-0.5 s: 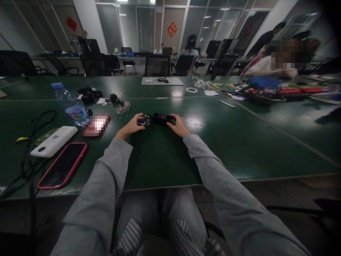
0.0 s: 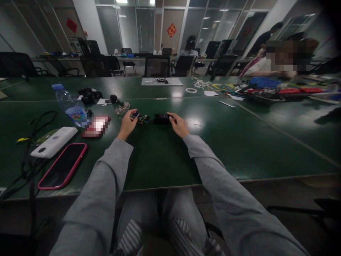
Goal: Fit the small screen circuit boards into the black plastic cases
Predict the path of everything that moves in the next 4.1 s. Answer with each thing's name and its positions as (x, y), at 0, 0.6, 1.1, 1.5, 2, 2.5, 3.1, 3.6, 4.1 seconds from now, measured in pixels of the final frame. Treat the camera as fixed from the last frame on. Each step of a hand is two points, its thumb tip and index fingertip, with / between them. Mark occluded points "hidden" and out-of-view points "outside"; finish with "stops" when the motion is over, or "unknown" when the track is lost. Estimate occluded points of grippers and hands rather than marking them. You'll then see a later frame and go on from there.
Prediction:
green circuit board with small screen: (140, 118) (142, 118) (145, 123) stops
left hand: (137, 119)/(137, 110) (146, 122)/(144, 122) (148, 119)/(144, 117) (152, 132)/(143, 112) (153, 132)/(142, 113) (148, 123)/(144, 113) (146, 124)/(144, 113) (146, 123)/(144, 111) (147, 123)/(152, 112)
right hand: (171, 118)/(168, 113) (165, 119)/(165, 118) (164, 121)/(166, 115) (160, 129)/(161, 117) (160, 130)/(161, 116) (161, 129)/(161, 113) stops

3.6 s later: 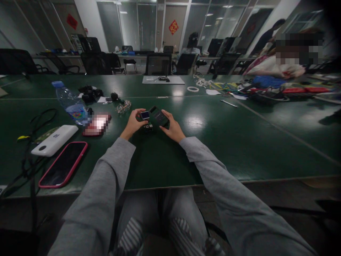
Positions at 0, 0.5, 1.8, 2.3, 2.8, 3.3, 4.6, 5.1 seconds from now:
green circuit board with small screen: (146, 120) (148, 122) (147, 123) (150, 127) (241, 127) (272, 132) (272, 132) hidden
left hand: (147, 122)/(145, 110) (148, 122)/(153, 110) (141, 118)/(143, 113) (147, 127)/(149, 118) (145, 125)/(148, 119) (144, 124)/(148, 119) stops
right hand: (161, 127)/(162, 110) (161, 126)/(163, 109) (164, 126)/(166, 115) (149, 134)/(150, 123) (237, 131)/(242, 124) (241, 110)/(250, 105) unknown

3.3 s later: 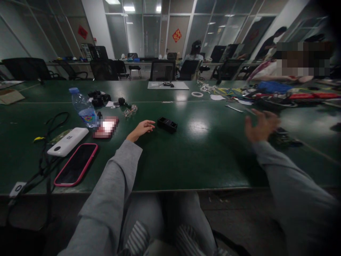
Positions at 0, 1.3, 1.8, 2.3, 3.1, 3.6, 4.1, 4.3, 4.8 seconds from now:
green circuit board with small screen: (285, 139) (285, 139) hidden hidden hidden hidden (165, 135) stops
black plastic case: (167, 125) hidden hidden hidden (160, 130) (161, 127) (162, 124) stops
left hand: (151, 128)/(155, 123) (151, 130)/(156, 125) (152, 130)/(156, 126) (152, 129)/(156, 125) (156, 124)/(152, 129) (160, 124)/(156, 122) (160, 120)/(158, 115) (163, 129)/(159, 118) (164, 131)/(160, 124)

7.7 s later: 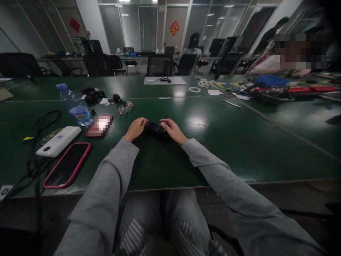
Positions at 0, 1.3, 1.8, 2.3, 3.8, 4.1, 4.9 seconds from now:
green circuit board with small screen: hidden hidden hidden (159, 128) (156, 126) (155, 126) (146, 120)
black plastic case: (157, 129) (158, 125) (158, 123) (167, 110) (166, 121) (164, 122) (168, 120)
left hand: (147, 121)/(150, 122) (152, 116)/(161, 119) (151, 111)/(160, 114) unknown
right hand: (161, 125)/(159, 122) (166, 118)/(152, 120) (168, 115)/(156, 112) (165, 113)/(172, 99) (170, 118)/(172, 112) (164, 127)/(166, 117) (167, 125)/(171, 116)

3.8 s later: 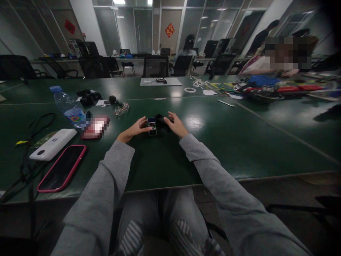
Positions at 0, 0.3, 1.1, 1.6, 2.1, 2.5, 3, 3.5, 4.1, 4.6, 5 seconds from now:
green circuit board with small screen: (152, 127) (150, 127) (141, 121) (144, 122) (143, 123) (142, 122) (145, 121) (146, 123) (148, 123) (141, 116) (142, 118)
black plastic case: (161, 122) (160, 123) (163, 120) (165, 119) (171, 120) (172, 118) (168, 118) (169, 120) (164, 122) (170, 114) (174, 116)
left hand: (151, 128)/(146, 116) (155, 137)/(145, 113) (143, 130)/(137, 113) (139, 128)/(136, 115) (136, 128)/(134, 116) (134, 127)/(133, 117) (146, 123)/(146, 116) (150, 123)/(143, 117) (151, 131)/(148, 118) (138, 117)/(141, 116) (138, 118)/(141, 117)
right hand: (165, 119)/(167, 113) (159, 128)/(162, 118) (163, 126)/(166, 116) (166, 123)/(171, 116) (176, 123)/(177, 115) (182, 121)/(181, 113) (169, 117)/(167, 115) (165, 120)/(170, 115) (166, 126)/(165, 117) (174, 111)/(171, 114) (177, 112)/(171, 117)

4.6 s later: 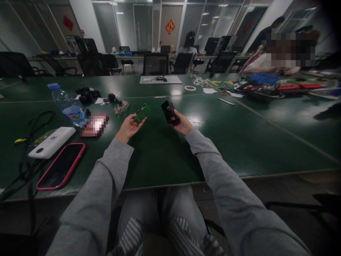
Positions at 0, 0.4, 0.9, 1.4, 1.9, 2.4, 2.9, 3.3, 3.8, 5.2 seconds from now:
green circuit board with small screen: (140, 114) (142, 116) (142, 117) (142, 116) (142, 116) (142, 115) (142, 113) (144, 114) (142, 112) (138, 120)
black plastic case: (169, 112) (173, 114) (167, 116) (165, 119) (166, 114) (161, 116) (163, 117) (166, 117) (167, 117) (166, 122)
left hand: (137, 115)/(140, 114) (137, 116)/(141, 116) (138, 116)/(142, 116) (138, 115)/(141, 115) (138, 115)/(141, 115) (138, 115)/(140, 115) (143, 118)/(139, 111) (143, 119)/(140, 111) (135, 110)/(136, 108) (134, 110)/(142, 110)
right hand: (174, 109)/(170, 113) (177, 110)/(171, 115) (171, 111)/(166, 116) (168, 113)/(166, 115) (171, 111)/(171, 109) (169, 112)/(169, 112) (163, 124)/(164, 112) (169, 111)/(172, 107) (172, 110)/(175, 107) (161, 119)/(161, 115)

